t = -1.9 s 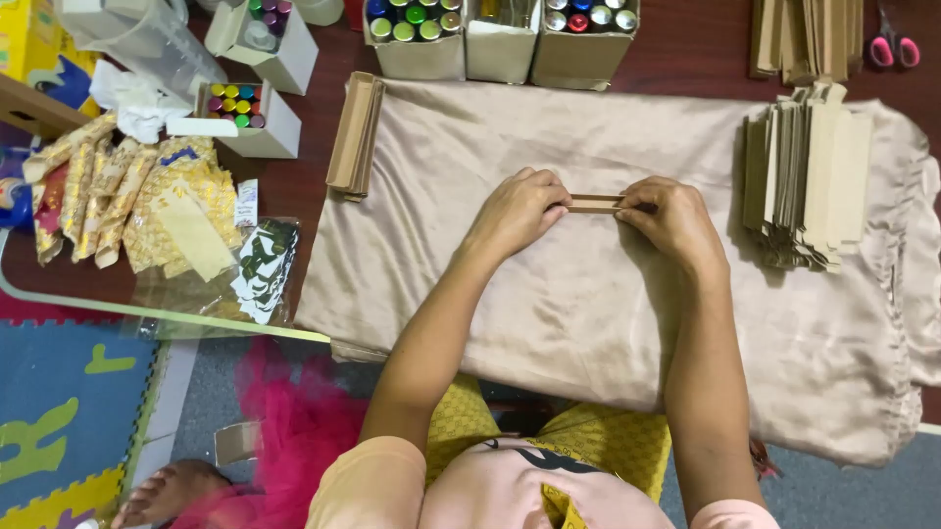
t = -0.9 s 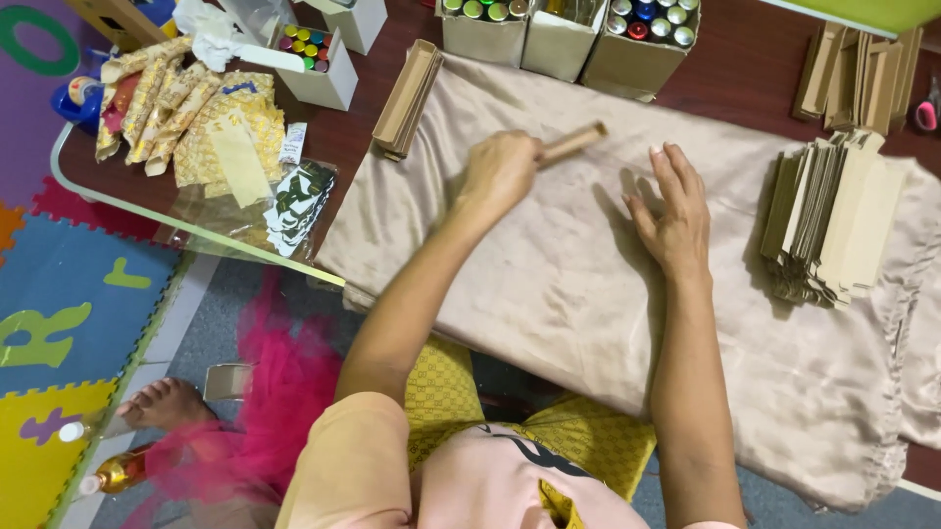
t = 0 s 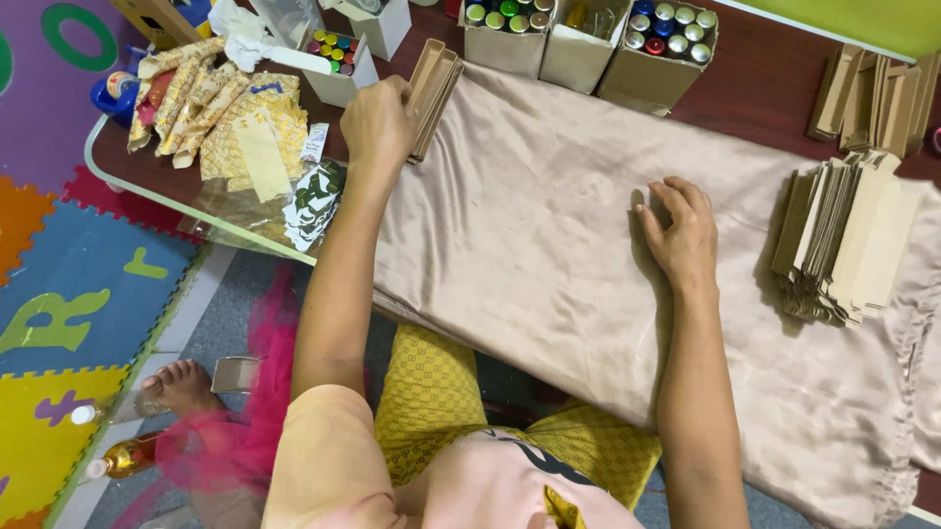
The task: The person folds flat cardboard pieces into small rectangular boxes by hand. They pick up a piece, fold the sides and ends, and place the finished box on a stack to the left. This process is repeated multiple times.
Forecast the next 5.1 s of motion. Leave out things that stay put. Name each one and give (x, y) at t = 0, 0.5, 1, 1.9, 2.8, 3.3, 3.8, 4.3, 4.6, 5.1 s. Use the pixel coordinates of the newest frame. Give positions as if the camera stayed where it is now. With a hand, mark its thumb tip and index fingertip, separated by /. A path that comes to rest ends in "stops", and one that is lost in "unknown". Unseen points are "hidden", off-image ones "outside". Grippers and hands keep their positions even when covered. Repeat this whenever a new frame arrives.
narrow brown cardboard box: (418, 85) (428, 93) (428, 94) (443, 84) stops
foldable brown cardboard box blank: (876, 237) (876, 237) (876, 237) (876, 237) (779, 157) (642, 177) (638, 181) (638, 181) (645, 181) (635, 193)
left hand: (406, 108)/(409, 97) (407, 111)/(420, 103) (420, 107)/(420, 100) (628, 217)/(637, 203) (633, 191)/(658, 153) (608, 204)/(608, 200) (603, 202)/(612, 183) (594, 195)/(607, 177) (594, 196)/(620, 152) (603, 200)/(622, 195)
right hand: (645, 209)/(653, 186) (645, 210)/(654, 189) (646, 208)/(655, 187) (757, 190)/(763, 183) (749, 197)/(745, 194) (642, 209)/(644, 205) (641, 209)/(646, 199) (659, 208)/(658, 202) (673, 215)/(692, 166) (642, 205)/(638, 202)

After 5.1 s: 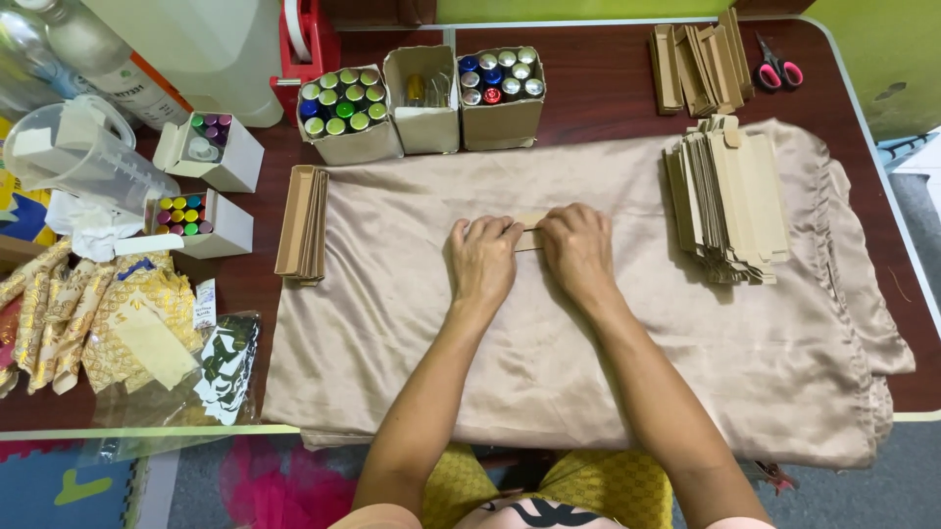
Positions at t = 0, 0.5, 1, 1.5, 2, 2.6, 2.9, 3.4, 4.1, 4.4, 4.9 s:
foldable brown cardboard box blank: (529, 231) (530, 225) (527, 224) (529, 225) (528, 228) (527, 227) (531, 235) (533, 243) (529, 245) (530, 259) (533, 285)
left hand: (507, 243)/(522, 231) (525, 252)/(518, 214) (523, 253)/(505, 212) (527, 254)/(521, 215) (520, 253)/(522, 219) (519, 246)/(523, 239) (516, 250)/(520, 243) (522, 249)/(523, 243) (522, 258)/(522, 249) (535, 277)/(536, 233) (529, 263)/(524, 227)
right hand: (543, 233)/(538, 232) (529, 239)/(543, 207) (526, 242)/(539, 208) (529, 245)/(534, 212) (529, 248)/(527, 220) (534, 239)/(541, 237) (549, 232)/(549, 224) (548, 243)/(551, 237) (549, 244)/(549, 233) (549, 227)/(561, 213) (541, 240)/(544, 223)

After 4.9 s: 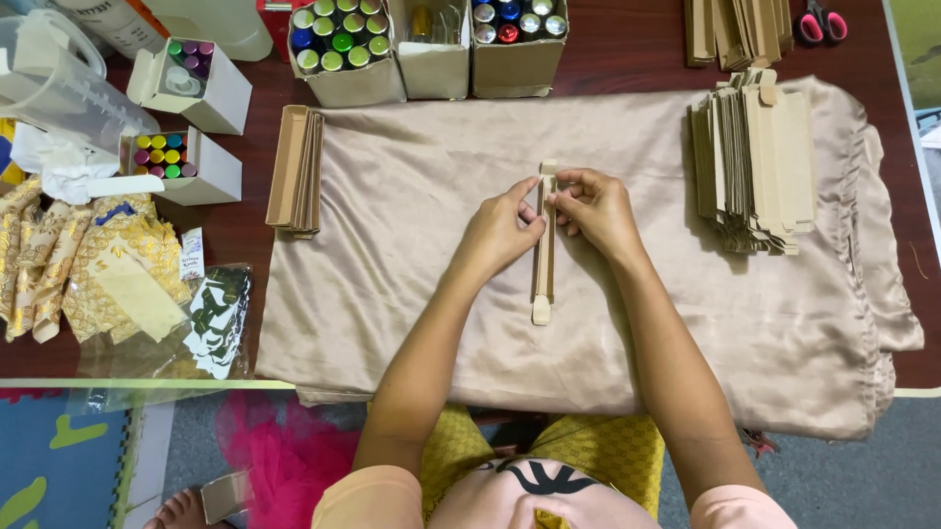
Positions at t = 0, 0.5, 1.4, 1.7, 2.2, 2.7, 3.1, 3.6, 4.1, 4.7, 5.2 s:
foldable brown cardboard box blank: (544, 245) (543, 249) (545, 253) (543, 254) (544, 257) (544, 259) (544, 259) (554, 252) (537, 206) (529, 203) (536, 216)
left hand: (541, 222)/(537, 183) (546, 228)/(541, 188) (543, 231)/(541, 190) (539, 234)/(542, 191) (536, 236)/(543, 192) (534, 238)/(542, 193) (537, 236)/(540, 191) (522, 217)/(537, 176) (520, 217)/(539, 190) (530, 217)/(526, 194) (539, 220)/(540, 193)
right hand: (554, 198)/(558, 180) (550, 204)/(547, 189) (557, 188)/(548, 189) (548, 204)/(547, 193) (548, 203)/(548, 194) (547, 204)/(548, 197) (549, 204)/(547, 194) (537, 213)/(553, 192) (531, 220)/(547, 198) (550, 205)/(546, 181) (553, 198)/(565, 169)

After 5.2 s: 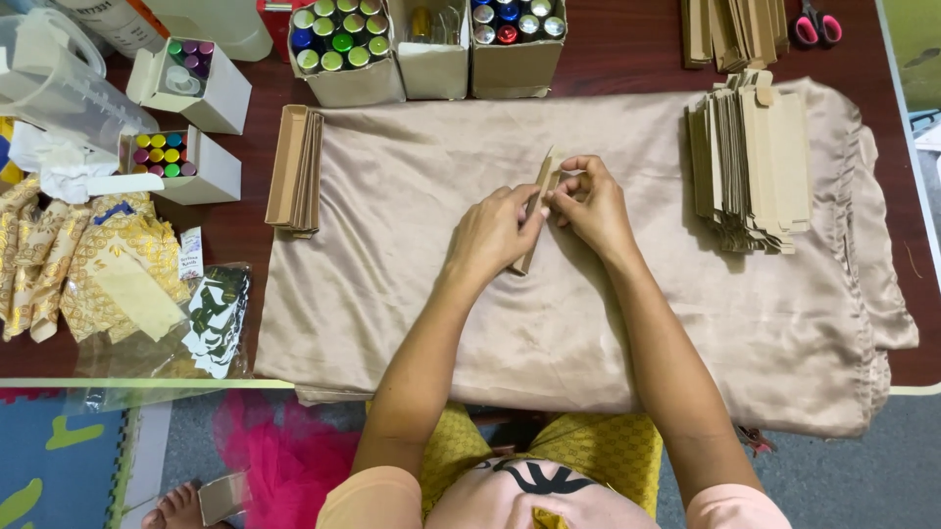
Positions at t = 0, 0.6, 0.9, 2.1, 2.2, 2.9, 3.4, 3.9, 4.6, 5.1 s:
foldable brown cardboard box blank: (535, 215) (532, 235) (532, 236) (532, 244) (532, 244) (531, 252) (532, 254) (534, 249) (553, 221) (567, 219)
left hand: (538, 218)/(540, 191) (532, 233)/(525, 179) (529, 235)/(527, 179) (530, 241)/(523, 185) (532, 241)/(524, 187) (532, 249)/(533, 193) (535, 250)/(534, 193) (532, 244)/(528, 187) (510, 215)/(518, 189) (513, 223)/(524, 177)
right hand: (552, 196)/(564, 168) (540, 211)/(544, 180) (542, 212)/(541, 182) (544, 206)/(544, 189) (546, 205)/(544, 190) (538, 203)/(539, 196) (544, 199)/(544, 197) (548, 200)/(546, 179) (527, 225)/(527, 193) (531, 221)/(525, 198)

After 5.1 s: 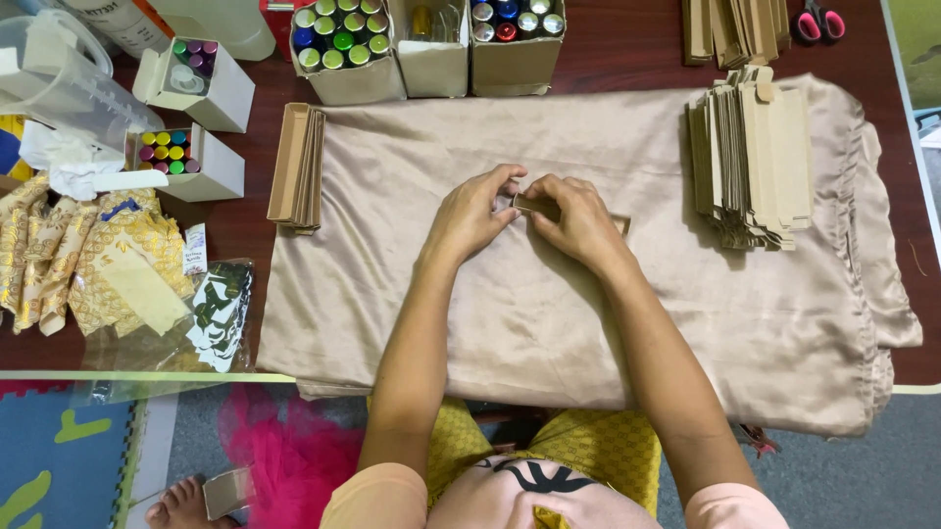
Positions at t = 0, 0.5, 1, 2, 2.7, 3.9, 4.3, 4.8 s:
foldable brown cardboard box blank: (568, 215) (552, 195) (531, 192) (527, 189) (507, 171) (547, 176) (539, 188) (533, 193)
left hand: (513, 219)/(524, 173) (514, 212)/(513, 206) (521, 207)/(521, 203) stops
right hand: (531, 217)/(525, 195) (539, 210)/(539, 203) (537, 207)/(540, 199) (542, 204)/(552, 196) (530, 231)/(538, 225) (546, 204)/(541, 182) (546, 201)/(549, 192) (545, 210)/(550, 202)

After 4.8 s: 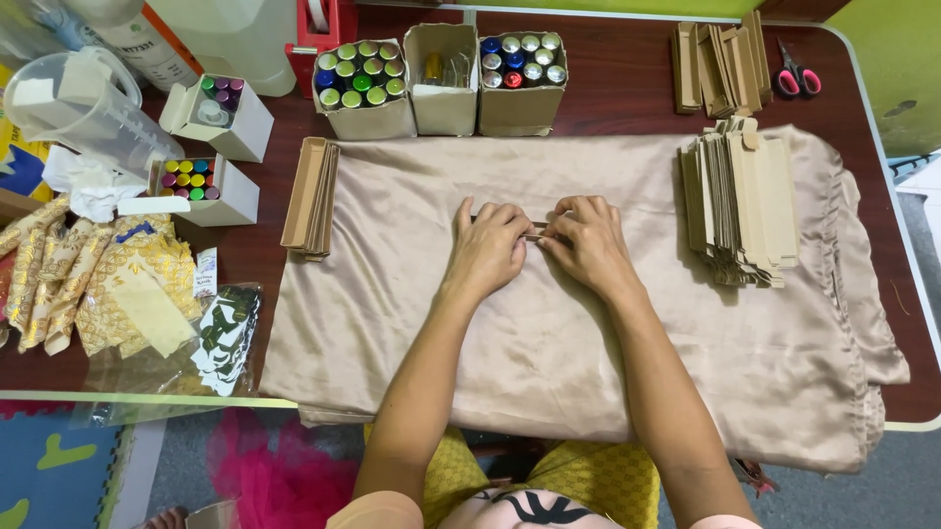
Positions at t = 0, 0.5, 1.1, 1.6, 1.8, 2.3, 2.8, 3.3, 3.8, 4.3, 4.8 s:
foldable brown cardboard box blank: (535, 229) (509, 230) (525, 205) (549, 213) (539, 223) (533, 225) (533, 231) (508, 223) (529, 208) (547, 206) (538, 231)
right hand: (546, 246)/(551, 238) (542, 263)/(547, 254) (532, 262)/(535, 249) (545, 240)/(544, 226) (547, 233)/(551, 225) (547, 237)/(552, 230) (538, 247)/(545, 241) (536, 255)/(546, 249) (529, 265)/(541, 256) (536, 262)/(539, 235) (547, 242)/(552, 234)

